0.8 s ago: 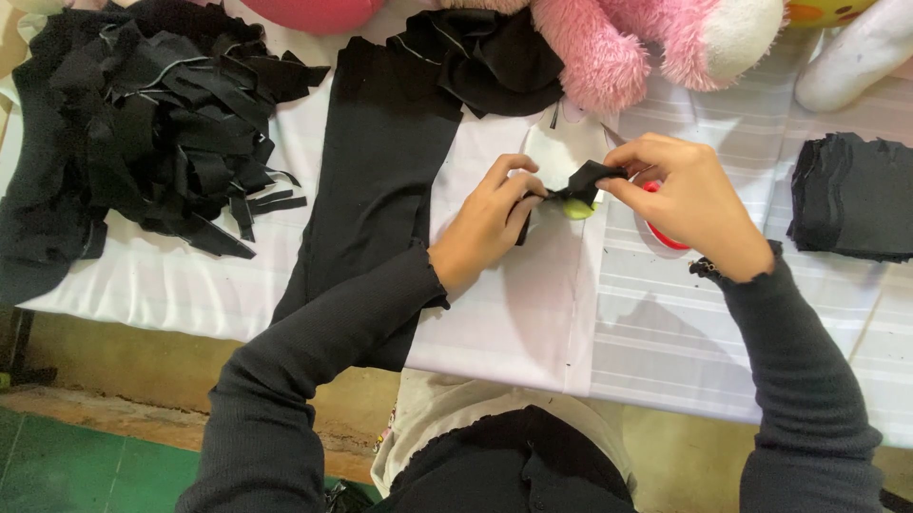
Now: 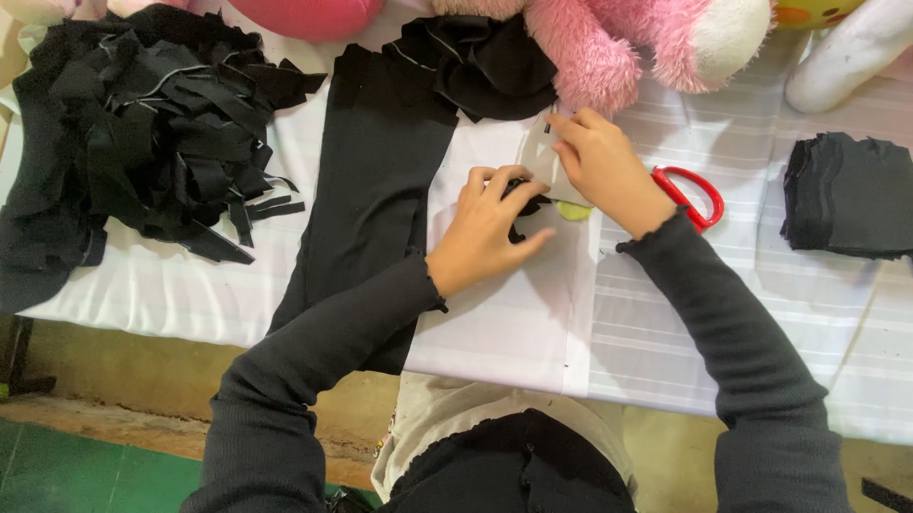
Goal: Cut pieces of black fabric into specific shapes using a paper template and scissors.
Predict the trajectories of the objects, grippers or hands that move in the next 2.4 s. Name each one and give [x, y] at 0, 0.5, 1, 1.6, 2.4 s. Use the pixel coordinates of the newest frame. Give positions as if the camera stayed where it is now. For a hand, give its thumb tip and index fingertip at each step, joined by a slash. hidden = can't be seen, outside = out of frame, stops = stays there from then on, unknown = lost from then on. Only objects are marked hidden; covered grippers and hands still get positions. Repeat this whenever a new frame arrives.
small bunch of black fabric scraps: [525, 201] [507, 198] [518, 238] [517, 207] hidden
white paper template: [552, 162] [547, 168] [563, 158] [560, 158] [572, 168]
left hand: [544, 228]/[543, 190] [496, 202]/[516, 192] [539, 184]/[558, 203] [528, 179]/[515, 200] [219, 30]/outside
right hand: [557, 142]/[548, 120] [545, 143]/[550, 143] [540, 203]/[534, 200] [548, 196]/[547, 172] [570, 221]/[566, 193]

